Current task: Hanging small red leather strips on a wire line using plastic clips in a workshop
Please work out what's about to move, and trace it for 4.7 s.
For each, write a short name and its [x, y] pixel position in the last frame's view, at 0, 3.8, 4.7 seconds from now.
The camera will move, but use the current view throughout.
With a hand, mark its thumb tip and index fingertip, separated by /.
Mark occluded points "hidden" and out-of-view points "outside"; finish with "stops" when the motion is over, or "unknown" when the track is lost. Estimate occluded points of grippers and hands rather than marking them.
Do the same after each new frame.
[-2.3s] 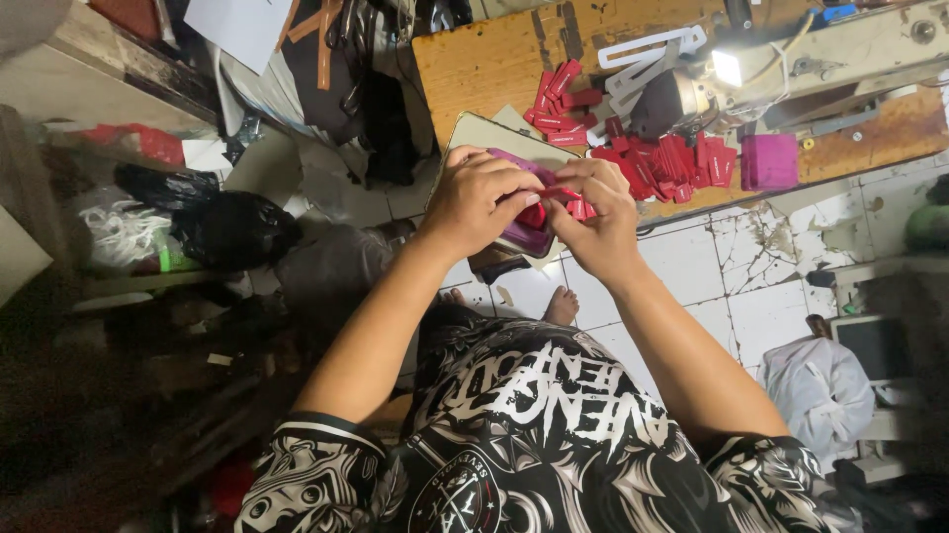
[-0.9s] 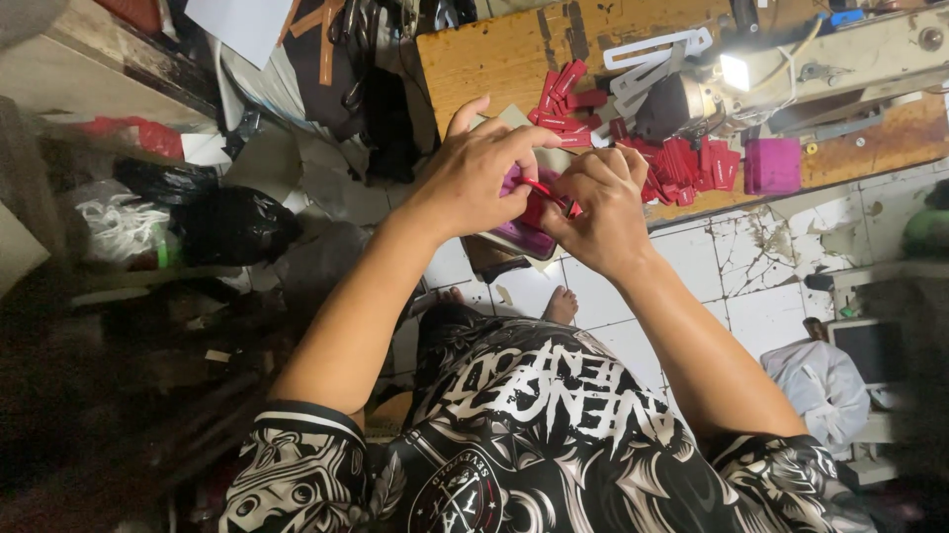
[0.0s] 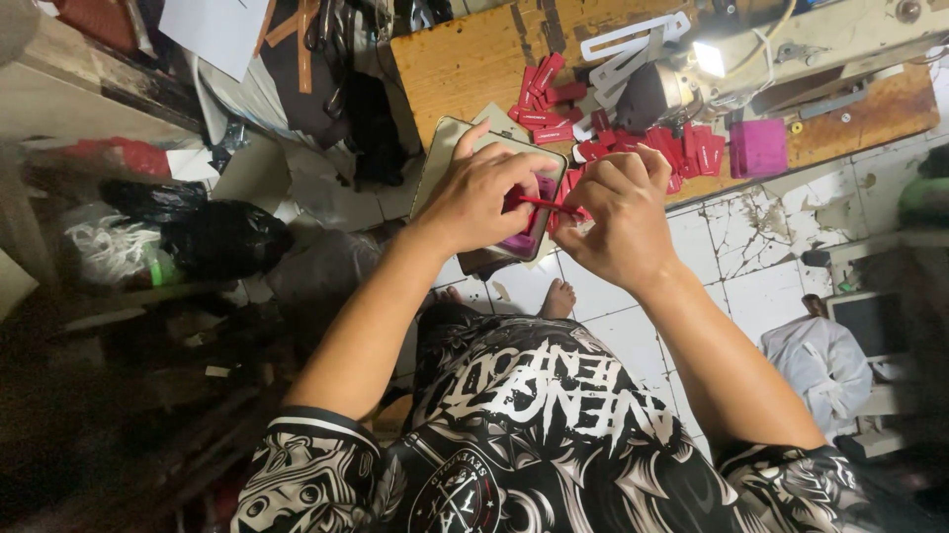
red leather strip with white logo: [549, 206] outside outside
left hand: [529, 208]/[554, 169] outside unknown
right hand: [564, 214]/[572, 212] outside outside

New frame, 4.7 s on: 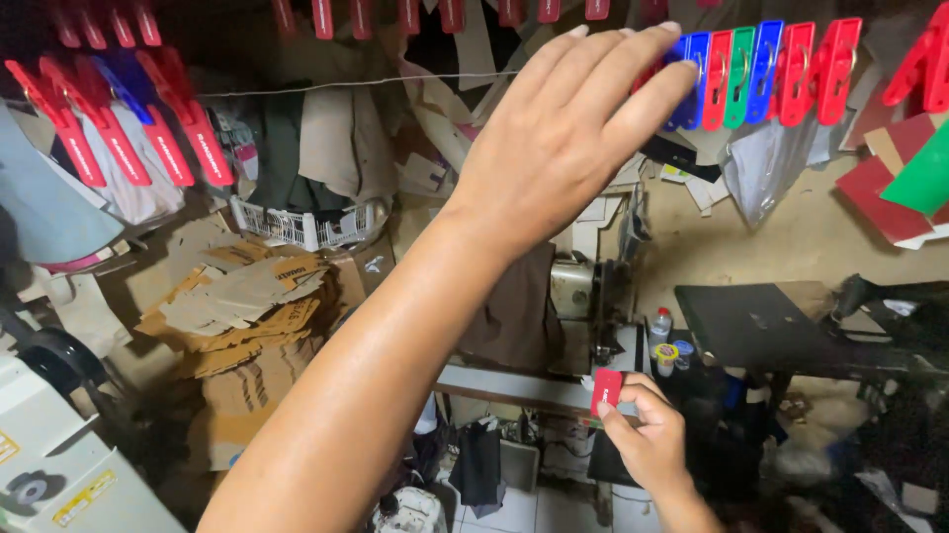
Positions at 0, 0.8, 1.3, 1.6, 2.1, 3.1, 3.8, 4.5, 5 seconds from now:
red leather strip with white logo: [605, 392] [520, 270] [445, 166] [439, 164] [434, 148] [423, 143] [409, 137] [414, 135] [375, 138]
red plastic clip: [649, 74] [474, 77] [411, 77] [416, 87] [422, 90] [409, 80] [380, 80] [372, 84] [334, 89]
left hand: [638, 91]/[682, 68] [510, 117]/[487, 34] [409, 56]/[427, 65] [416, 53]/[432, 76] [424, 62]/[427, 97] [381, 47]/[403, 36] [232, 163]/[243, 85] [333, 93]/[345, 85] [303, 118]/[299, 75]
right hand: [603, 402]/[603, 405] [519, 279]/[524, 280] [448, 185]/[457, 189] [445, 182]/[455, 187] [438, 165]/[450, 175] [432, 166]/[434, 168] [410, 159]/[413, 163] [420, 158]/[428, 164] [388, 165]/[394, 167]

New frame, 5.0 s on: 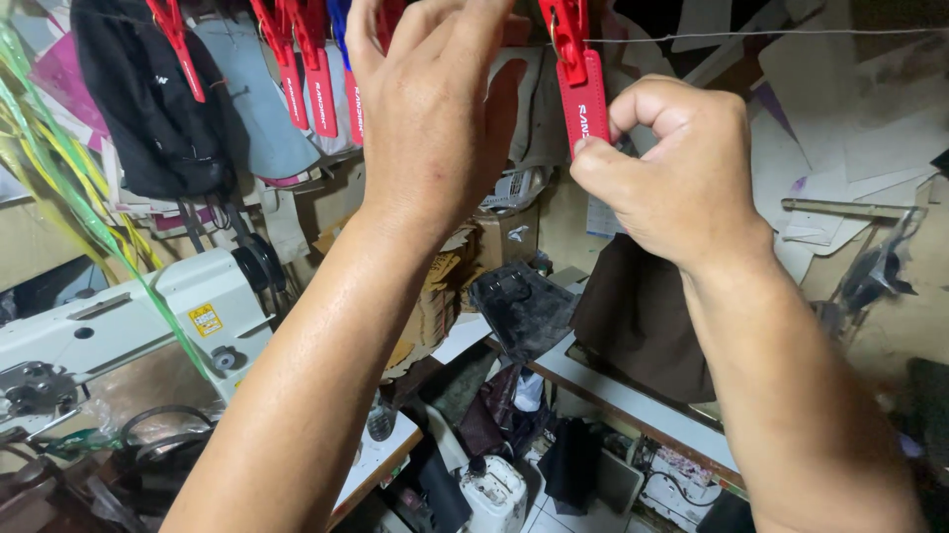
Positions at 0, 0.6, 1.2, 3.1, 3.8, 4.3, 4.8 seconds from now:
red leather strip with white logo: [584, 107] [517, 99] [478, 96] hidden hidden hidden hidden
red plastic clip: [568, 31] [491, 46] [447, 60] hidden hidden hidden hidden
left hand: [504, 72]/[518, 9] [348, 191]/[295, 44] [333, 469]/[294, 420] unknown
right hand: [591, 145]/[599, 150] [523, 138]/[533, 145] [483, 137]/[490, 142] unknown

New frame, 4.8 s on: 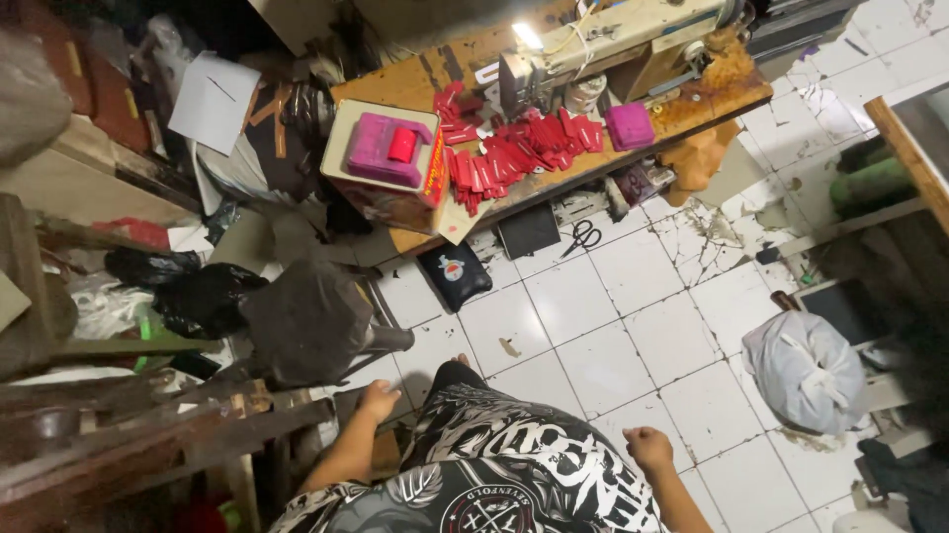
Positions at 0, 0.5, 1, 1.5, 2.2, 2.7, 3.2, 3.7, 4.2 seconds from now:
red leather strip with white logo: hidden hidden hidden [458, 169] [462, 145] [439, 133] [415, 124] [402, 104] hidden
left hand: [405, 386]/[392, 376] [360, 407]/[353, 407] [374, 447]/[367, 455] [401, 359]/[383, 358] [449, 135]/[448, 111] [419, 129]/[418, 117] [399, 116]/[397, 89] [387, 90]/[396, 77] [400, 108]/[406, 103]
right hand: [624, 428]/[625, 439] [517, 267]/[530, 247] [453, 191]/[452, 141] [456, 185]/[453, 149] [488, 179]/[432, 149] [456, 145]/[453, 141] [414, 151]/[426, 148] [400, 134]/[414, 131] [404, 128]/[411, 127]

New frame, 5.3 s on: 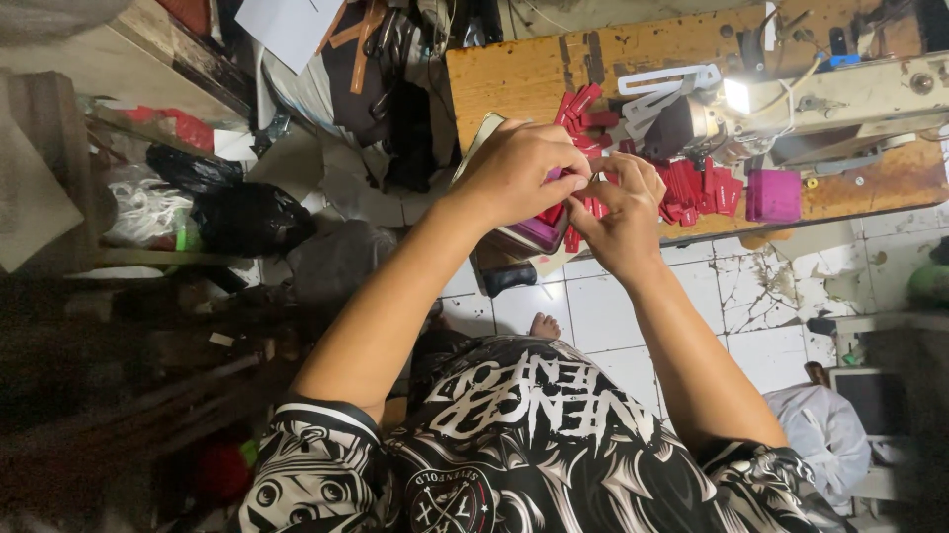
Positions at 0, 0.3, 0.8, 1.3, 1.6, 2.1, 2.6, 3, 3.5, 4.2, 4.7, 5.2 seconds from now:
red leather strip with white logo: [571, 178] [563, 180] [556, 181] [564, 192] [568, 195] [568, 190] [569, 187] [564, 183] [563, 176] [562, 184] [559, 189] [571, 202]
left hand: [582, 186]/[582, 181] [565, 178]/[567, 171] [544, 175]/[541, 169] [549, 185]/[552, 177] [552, 191]/[554, 182] [550, 191]/[552, 181] [557, 188]/[563, 180] [554, 186]/[554, 176] [533, 190]/[558, 149] [549, 184]/[583, 149] [542, 188]/[579, 155] [556, 196]/[587, 171]
right hand: [565, 198]/[579, 197] [565, 199]/[575, 195] [559, 198]/[569, 194] [575, 207]/[585, 203] [585, 210]/[594, 206] [584, 198]/[591, 193] [573, 205]/[587, 178] [555, 198]/[569, 185] [561, 198]/[584, 200] [562, 201]/[569, 194] [566, 207]/[567, 187] [576, 217]/[588, 219]

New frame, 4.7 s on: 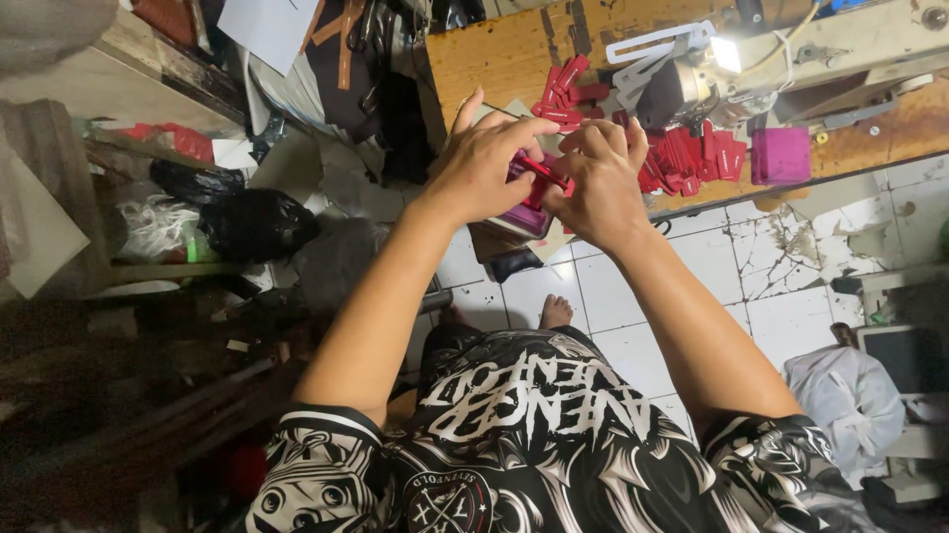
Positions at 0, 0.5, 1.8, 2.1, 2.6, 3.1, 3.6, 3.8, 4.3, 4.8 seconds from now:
red leather strip with white logo: [543, 172] [556, 184] [595, 169] [630, 181] [705, 254] [729, 271] [550, 222] [523, 209] [598, 233] [775, 386]
left hand: [523, 173]/[557, 135] [540, 179]/[568, 150] [584, 175]/[588, 101] [628, 196]/[631, 108] [707, 258]/[718, 170] [741, 273]/[744, 187] [555, 212]/[513, 148] [523, 202]/[484, 142] [606, 228]/[602, 156] [779, 390]/[816, 331]
right hand: [553, 189]/[553, 168] [564, 199]/[576, 200] [608, 189]/[618, 182] [619, 229]/[640, 188] [747, 323]/[727, 208] [786, 336]/[776, 237] [576, 263]/[597, 196] [524, 267]/[556, 192] [583, 295]/[632, 246] [745, 394]/[827, 395]

